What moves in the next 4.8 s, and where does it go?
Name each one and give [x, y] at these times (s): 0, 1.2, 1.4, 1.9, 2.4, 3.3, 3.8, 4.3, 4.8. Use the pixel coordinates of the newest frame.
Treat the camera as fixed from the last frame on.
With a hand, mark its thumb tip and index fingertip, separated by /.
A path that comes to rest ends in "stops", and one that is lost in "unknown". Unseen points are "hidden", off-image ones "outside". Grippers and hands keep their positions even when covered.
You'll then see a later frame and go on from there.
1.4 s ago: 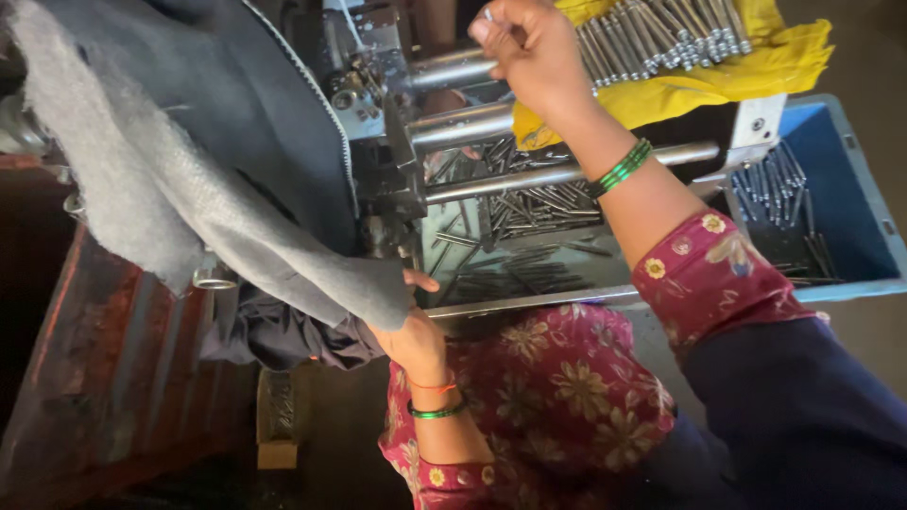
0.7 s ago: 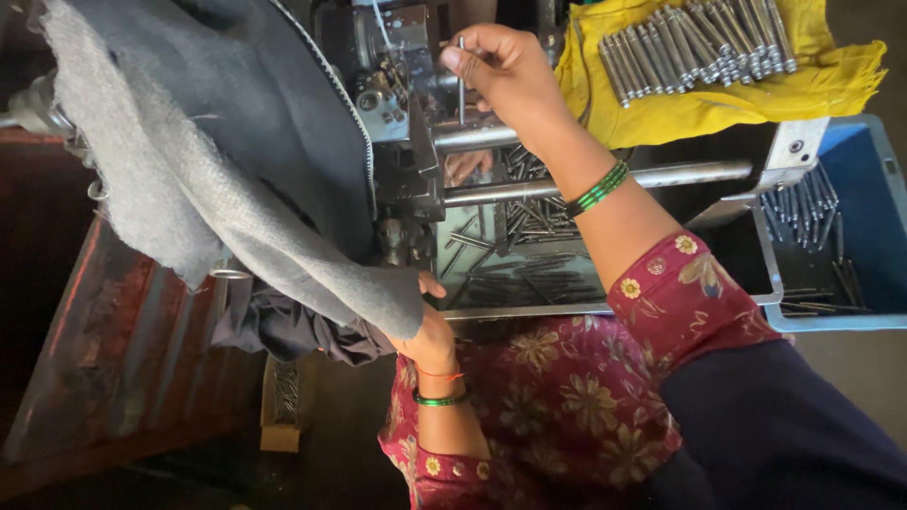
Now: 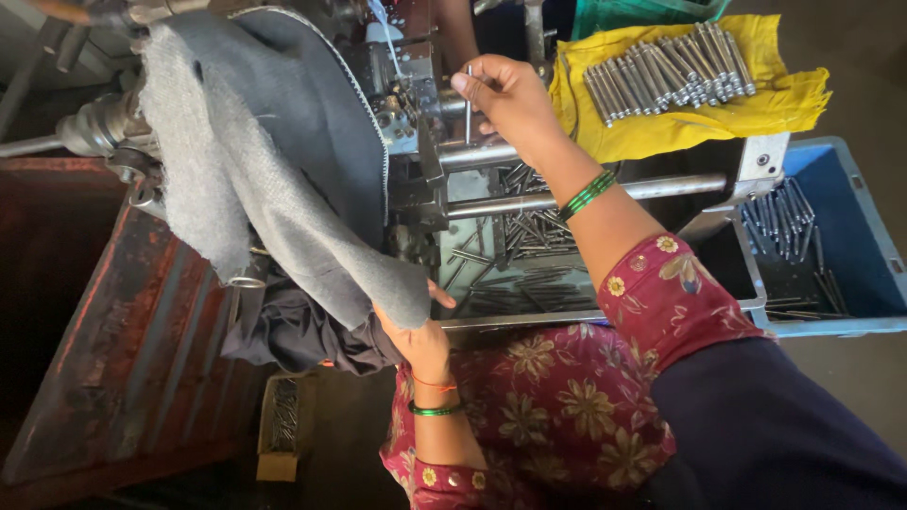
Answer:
slim steel rod: [468, 105] [466, 105] [461, 113] hidden hidden [441, 75] [415, 74] hidden hidden
left hand: [412, 292]/[402, 277] [409, 300]/[395, 279] [409, 299]/[396, 282] [408, 310]/[407, 288] [402, 310]/[404, 286] [402, 315]/[407, 289] [407, 316]/[400, 286] [408, 309]/[405, 289] [415, 304]/[404, 289]
right hand: [455, 81]/[458, 85] [452, 81]/[457, 87] [442, 86]/[448, 96] [409, 64]/[421, 76] [403, 69]/[423, 86] [468, 54]/[459, 54] [438, 71]/[431, 62] [424, 88]/[405, 67] [450, 76]/[416, 82]

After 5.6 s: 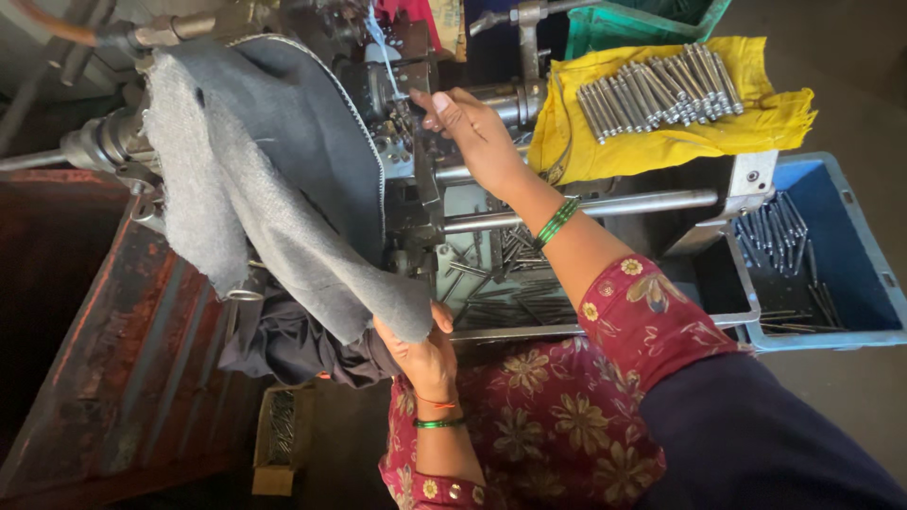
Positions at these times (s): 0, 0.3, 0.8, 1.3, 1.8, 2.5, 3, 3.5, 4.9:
left hand: [413, 314]/[399, 294] [414, 312]/[397, 292] [417, 311]/[399, 293] [423, 314]/[412, 293] [424, 320]/[409, 289] [424, 318]/[415, 288] [424, 318]/[414, 290] [428, 321]/[410, 289] [420, 336]/[419, 297]
right hand: [440, 99]/[415, 104] [439, 99]/[414, 95] [442, 99]/[415, 94] [442, 102]/[417, 95] [443, 103]/[419, 114] [444, 104]/[420, 98] [445, 100]/[421, 94] [443, 99]/[416, 93] [629, 75]/[647, 73]

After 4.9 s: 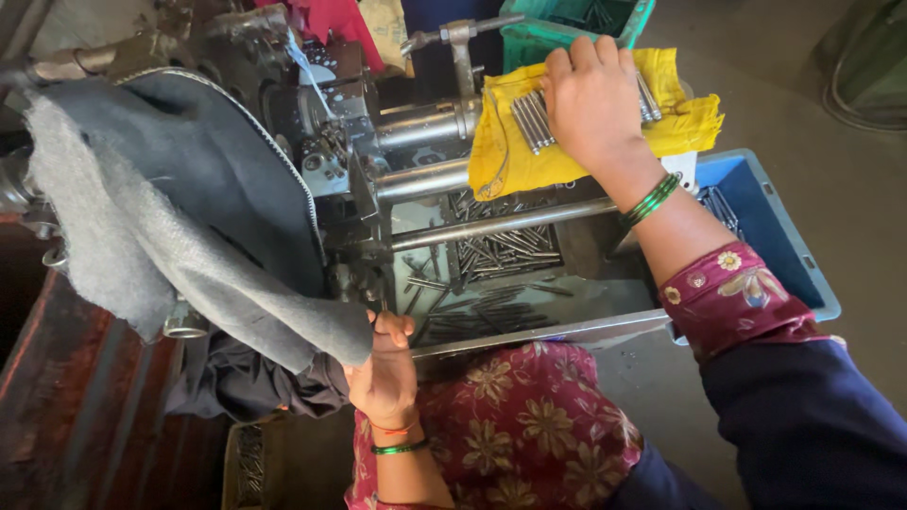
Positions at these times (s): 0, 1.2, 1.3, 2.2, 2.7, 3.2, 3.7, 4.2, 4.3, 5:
slim steel rod: hidden [456, 111] [454, 111] [448, 102] hidden hidden hidden [400, 143] stops
left hand: [363, 358]/[359, 319] [357, 356]/[353, 319] [357, 351]/[363, 305] [344, 342]/[353, 306] [343, 352]/[358, 337] [341, 360]/[363, 343] [347, 356]/[363, 347] [343, 348]/[364, 341] [341, 348]/[365, 338] [362, 334]/[365, 320]
right hand: [545, 82]/[562, 78] [433, 115]/[434, 100] [436, 115]/[435, 99] [429, 111]/[429, 107] [436, 114]/[444, 112] [372, 121]/[377, 131] [363, 135]/[351, 119] stops

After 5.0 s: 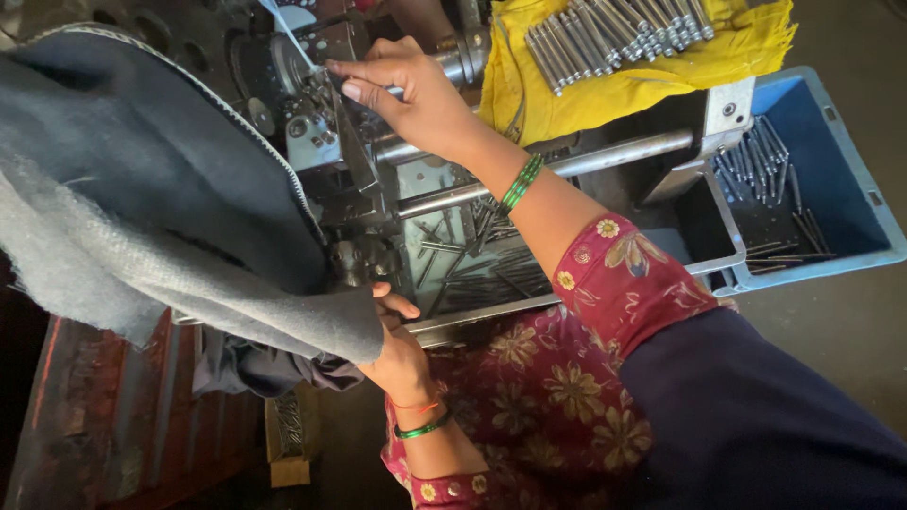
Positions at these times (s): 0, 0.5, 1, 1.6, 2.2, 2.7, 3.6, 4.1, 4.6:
slim steel rod: [394, 91] [390, 92] [391, 84] hidden hidden hidden [336, 71] hidden hidden
left hand: [371, 310]/[372, 295] [382, 308]/[373, 294] [387, 309]/[389, 300] [367, 329]/[360, 302] [369, 326]/[366, 301] [368, 326]/[368, 301] [383, 322]/[358, 299] [375, 323]/[357, 298] [372, 321]/[353, 294]
right hand: [349, 92]/[332, 67] [348, 99]/[331, 70] [345, 84]/[337, 69] [312, 62]/[335, 82] [315, 63]/[338, 79] [338, 62]/[361, 84] [364, 51]/[355, 49] [336, 70]/[319, 65] [350, 80]/[326, 53]

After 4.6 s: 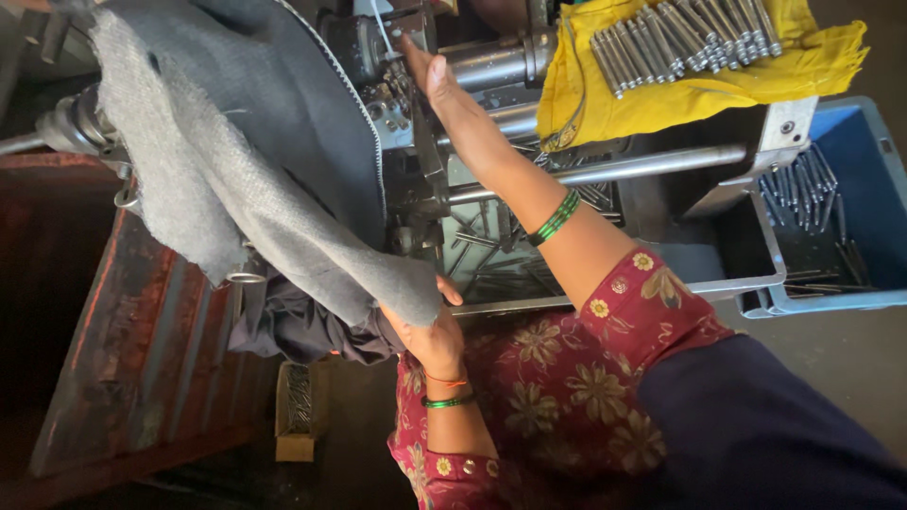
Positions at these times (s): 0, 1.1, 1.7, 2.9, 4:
right hand: [437, 64]/[408, 41] [442, 79]/[406, 50] [443, 79]/[406, 50] [436, 81]/[407, 51] [432, 85]/[407, 52]

